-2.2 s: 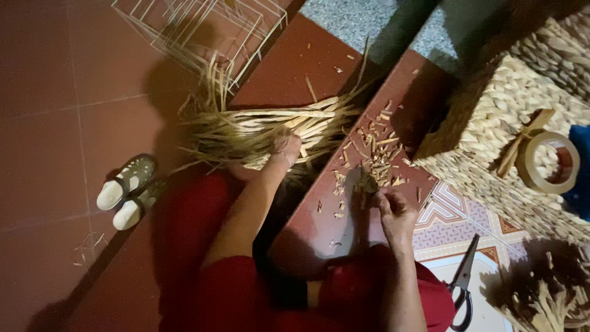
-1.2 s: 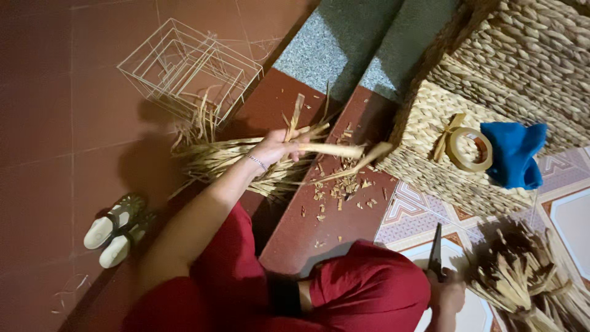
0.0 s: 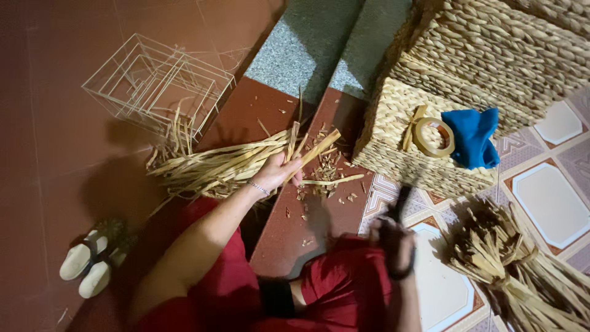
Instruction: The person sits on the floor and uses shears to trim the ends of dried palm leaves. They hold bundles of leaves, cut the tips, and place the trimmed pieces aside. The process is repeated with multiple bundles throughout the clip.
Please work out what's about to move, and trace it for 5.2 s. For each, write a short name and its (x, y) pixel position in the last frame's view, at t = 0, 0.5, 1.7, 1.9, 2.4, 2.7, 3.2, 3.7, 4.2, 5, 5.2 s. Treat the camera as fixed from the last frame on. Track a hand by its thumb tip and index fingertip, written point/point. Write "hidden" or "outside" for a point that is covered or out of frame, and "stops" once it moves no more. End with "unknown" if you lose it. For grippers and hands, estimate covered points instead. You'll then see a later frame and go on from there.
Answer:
black shears: (395, 221) (343, 189) (337, 197) (345, 195) (333, 199) (333, 199) (337, 198) (339, 194) (340, 197) (424, 216) (429, 211)
handful of dried palm leaf strips: (292, 164) (296, 173) (302, 178) (303, 180) (302, 175) (303, 175) (307, 180) (308, 177) (313, 179) (324, 181) (330, 178)
left hand: (300, 161)/(301, 165) (305, 173)/(305, 179) (315, 178)/(310, 187) (316, 179)/(314, 187) (309, 165)/(310, 159) (312, 170)/(312, 167) (317, 177)/(317, 177) (315, 174)/(316, 173) (320, 181)/(322, 186) (326, 186)/(319, 191) (342, 186)/(341, 185)
right hand: (410, 234)/(389, 212) (343, 200)/(329, 191) (331, 206)/(328, 201) (339, 203)/(328, 208) (331, 213)/(320, 202) (330, 213)/(323, 199) (334, 208)/(320, 207) (337, 207)/(327, 193) (334, 208)/(328, 202) (395, 221)/(400, 209) (399, 216)/(402, 207)

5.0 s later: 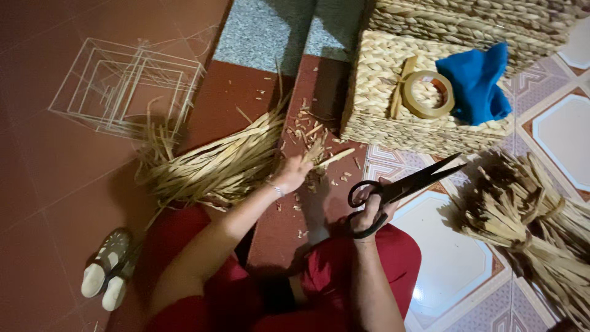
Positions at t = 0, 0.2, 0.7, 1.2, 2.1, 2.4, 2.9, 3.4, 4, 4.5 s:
black shears: (395, 192) (398, 187) (362, 176) (316, 182) (325, 179) (331, 174) (323, 178) (321, 183) (324, 172) (328, 177)
handful of dried palm leaf strips: (309, 160) (316, 154) (314, 149) (281, 163) (285, 170) (191, 122) (224, 137) (227, 158) (253, 153) (276, 172)
left hand: (312, 164)/(306, 170) (330, 160)/(329, 159) (321, 155)/(314, 144) (294, 164)/(294, 165) (297, 164)/(297, 168) (205, 114)/(210, 125) (225, 140)/(226, 139) (235, 153)/(233, 152) (254, 155)/(253, 151) (278, 173)/(275, 169)
right hand: (377, 194)/(383, 180) (381, 188)/(385, 177) (361, 180)/(351, 174) (325, 187)/(308, 182) (334, 183)/(317, 197) (341, 170)/(326, 193) (330, 177)/(322, 206) (328, 185)/(321, 208) (326, 175)/(317, 189) (341, 180)/(317, 188)

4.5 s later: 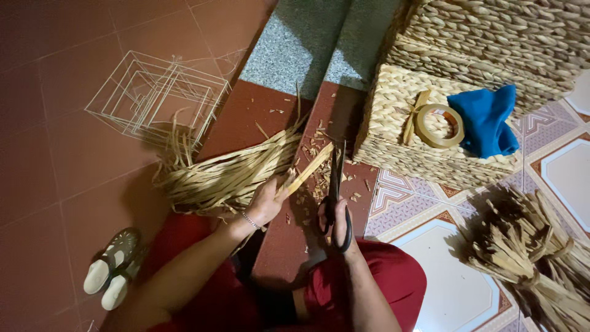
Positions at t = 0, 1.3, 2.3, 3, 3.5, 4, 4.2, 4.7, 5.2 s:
black shears: (335, 196) (323, 201) (315, 205) (316, 205) (315, 203) (337, 196) (339, 197) (332, 205) (329, 212)
handful of dried palm leaf strips: (285, 187) (291, 186) (286, 179) (285, 180) (285, 178) (280, 181) (248, 149) (265, 157) (266, 159)
left hand: (287, 189)/(285, 184) (303, 183)/(304, 181) (301, 179)/(298, 178) (299, 177)/(299, 182) (299, 177)/(299, 181) (292, 174)/(293, 178) (259, 139)/(255, 143) (271, 153)/(267, 156) (271, 165)/(269, 151)
right hand: (347, 199)/(324, 205) (324, 209)/(321, 197) (321, 213)/(314, 206) (321, 212)/(314, 213) (322, 212)/(311, 214) (349, 199)/(328, 222) (351, 197)/(328, 211) (342, 207)/(328, 228) (338, 214)/(321, 231)

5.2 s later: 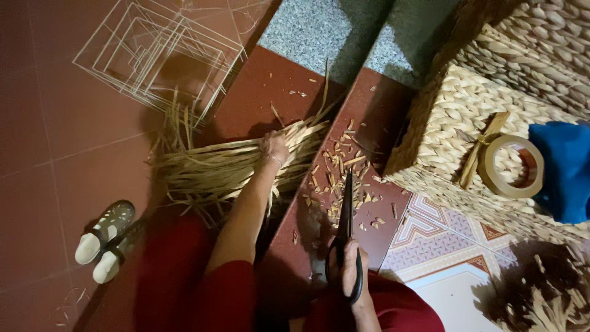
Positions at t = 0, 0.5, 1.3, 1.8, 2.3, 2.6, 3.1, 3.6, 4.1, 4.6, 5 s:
black shears: (346, 232) (352, 216) (354, 219) (338, 219) (337, 221) (343, 218) (338, 214) (344, 224) (344, 224) stops
handful of dried palm leaf strips: (280, 143) (287, 157) (296, 198) (304, 186) (308, 193) (307, 195) (250, 141) (282, 157) (287, 146) (303, 180) (307, 192)
left hand: (284, 150)/(285, 134) (298, 163)/(293, 158) (310, 202)/(305, 204) (321, 184)/(317, 191) (325, 190)/(321, 197) (327, 189)/(322, 196) (255, 144)/(255, 137) (295, 157)/(286, 152) (295, 148)/(292, 144) (325, 178)/(305, 169) (329, 190)/(319, 185)
right hand: (356, 240)/(333, 251) (365, 222)/(339, 238) (363, 226)/(344, 230) (338, 229)/(334, 220) (345, 232)/(327, 228) (353, 226)/(334, 236) (344, 219)/(331, 231) (351, 228)/(334, 235) (350, 228)/(335, 249) (347, 233)/(328, 220) (348, 234)/(332, 235)

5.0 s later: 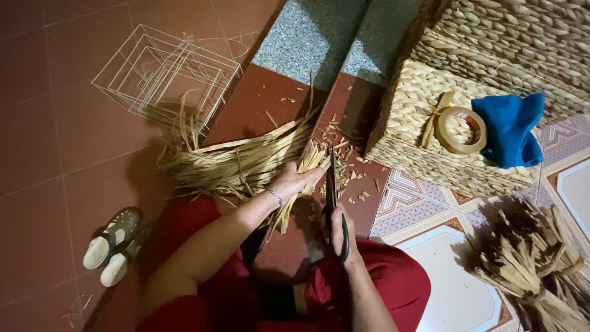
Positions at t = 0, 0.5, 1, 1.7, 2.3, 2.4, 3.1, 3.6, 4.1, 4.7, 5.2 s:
black shears: (332, 202) (333, 201) (339, 198) (338, 211) (333, 203) (332, 205) (336, 204) (337, 199) (338, 207) (338, 213) (340, 203)
handful of dried palm leaf strips: (301, 177) (301, 178) (254, 126) (277, 157) (294, 178) (293, 181) (299, 184) (231, 109) (267, 141) (273, 149) (281, 181)
left hand: (321, 171)/(312, 172) (316, 172)/(294, 162) (264, 132)/(256, 119) (282, 161)/(277, 158) (316, 166)/(281, 158) (317, 170)/(291, 163) (318, 176)/(320, 182) (247, 107)/(233, 97) (264, 143)/(266, 142) (271, 153)/(272, 150) (297, 175)/(291, 175)
right hand: (340, 207)/(326, 213) (341, 207)/(327, 215) (347, 200)/(331, 221) (347, 212)/(328, 223) (345, 207)/(324, 211) (345, 213)/(322, 209) (346, 208)/(327, 214) (348, 200)/(331, 220) (347, 207)/(327, 213) (348, 213)/(331, 236) (350, 210)/(331, 213)

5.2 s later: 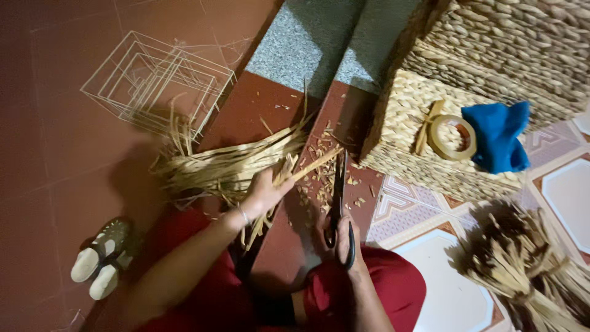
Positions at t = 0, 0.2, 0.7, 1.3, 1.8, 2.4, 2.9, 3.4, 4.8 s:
black shears: (337, 208) (339, 214) (344, 251) (352, 268) (346, 213) (322, 233) stops
handful of dried palm leaf strips: (278, 187) (290, 196) (316, 203) (325, 216) (305, 200) (304, 203) (302, 207) (313, 174) (281, 105)
left hand: (294, 181)/(288, 181) (305, 193)/(297, 188) (337, 200)/(337, 197) (348, 213)/(347, 215) (327, 186)/(326, 194) (325, 193)/(322, 192) (332, 199)/(325, 199) (335, 161)/(335, 166) (313, 45)/(319, 53)
right hand: (348, 216)/(329, 218) (347, 223)/(333, 207) (348, 253)/(344, 231) (359, 269)/(351, 249) (343, 208)/(355, 203) (359, 185)/(366, 175) (300, 191)/(297, 159) (314, 203)/(321, 162) (330, 226)/(357, 172)

